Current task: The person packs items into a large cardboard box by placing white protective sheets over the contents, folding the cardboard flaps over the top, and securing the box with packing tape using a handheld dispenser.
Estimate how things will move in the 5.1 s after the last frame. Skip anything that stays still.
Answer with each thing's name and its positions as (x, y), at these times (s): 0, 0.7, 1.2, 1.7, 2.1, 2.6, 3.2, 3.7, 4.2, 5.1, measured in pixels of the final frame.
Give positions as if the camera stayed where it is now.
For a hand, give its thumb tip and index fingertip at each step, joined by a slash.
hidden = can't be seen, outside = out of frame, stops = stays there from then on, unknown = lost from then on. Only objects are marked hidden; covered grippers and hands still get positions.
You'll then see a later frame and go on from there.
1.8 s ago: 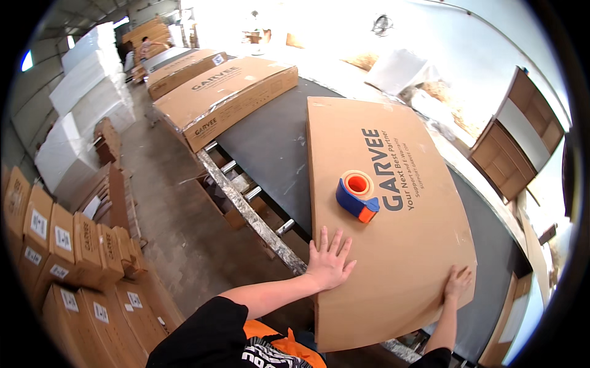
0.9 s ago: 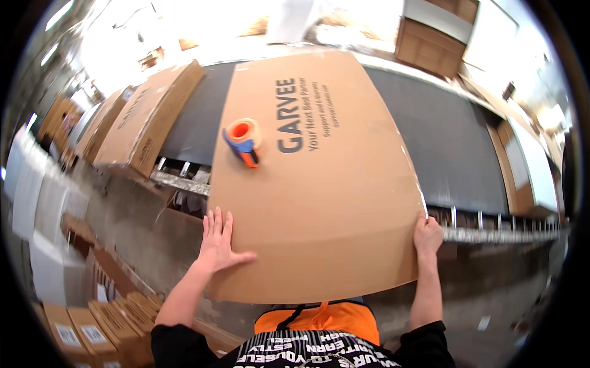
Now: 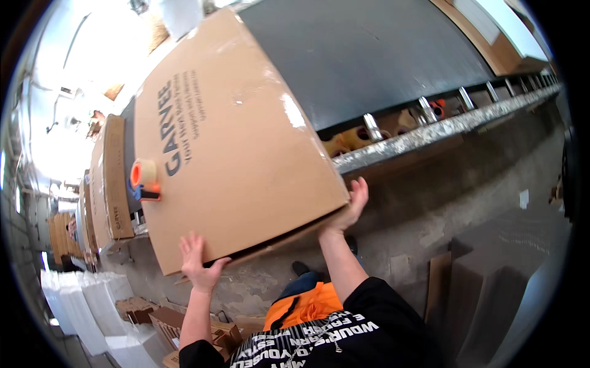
large GARVEE cardboard box: (230, 147) (212, 137) (202, 150) stops
blue and orange tape dispenser: (145, 180) (151, 167) (231, 156) (207, 171) (279, 157) (304, 224) (208, 287) (190, 276) (310, 264) (243, 259)
left hand: (231, 260)/(201, 238) (317, 210)/(309, 183) (313, 219)/(306, 192) (295, 227)/(289, 196) (285, 224)/(267, 179) (273, 224)/(301, 179) (188, 264)/(165, 236) (190, 264)/(165, 240) (180, 267)/(163, 243) (286, 232)/(290, 221)
right hand: (359, 195)/(358, 185) (145, 183)/(133, 166) (227, 159)/(230, 140) (211, 165)/(216, 154) (269, 166)/(284, 129) (312, 240)/(320, 233) (211, 288)/(206, 271) (196, 292)/(205, 285) (316, 275)/(322, 242) (250, 272)/(273, 247)

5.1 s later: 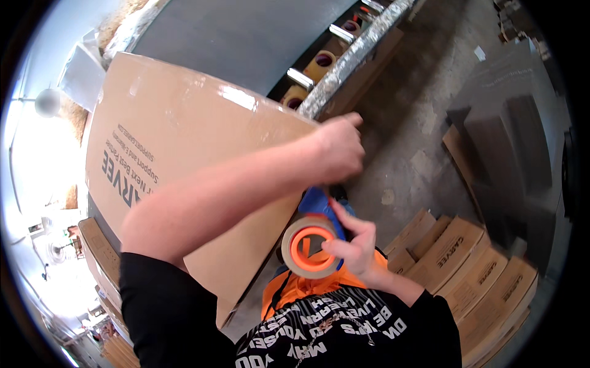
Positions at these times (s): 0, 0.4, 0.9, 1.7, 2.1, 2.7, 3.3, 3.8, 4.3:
blue and orange tape dispenser: (313, 235) (255, 308) (209, 313) (214, 309) (257, 304) (224, 306) (357, 211) (353, 197) (338, 156)
left hand: (329, 179)/(324, 168) (268, 248)/(262, 240) (223, 307)/(230, 303) (225, 309)/(227, 304) (219, 301)/(227, 307) (225, 306)/(227, 292) (301, 185)/(289, 129) (317, 208)/(271, 153) (296, 208)/(274, 160)
right hand: (326, 246)/(326, 205) (263, 314)/(262, 287) (209, 316)/(213, 303) (213, 313)/(214, 299) (261, 308)/(261, 291) (231, 316)/(222, 304) (366, 215)/(360, 188) (361, 194)/(329, 193) (346, 156)/(319, 141)

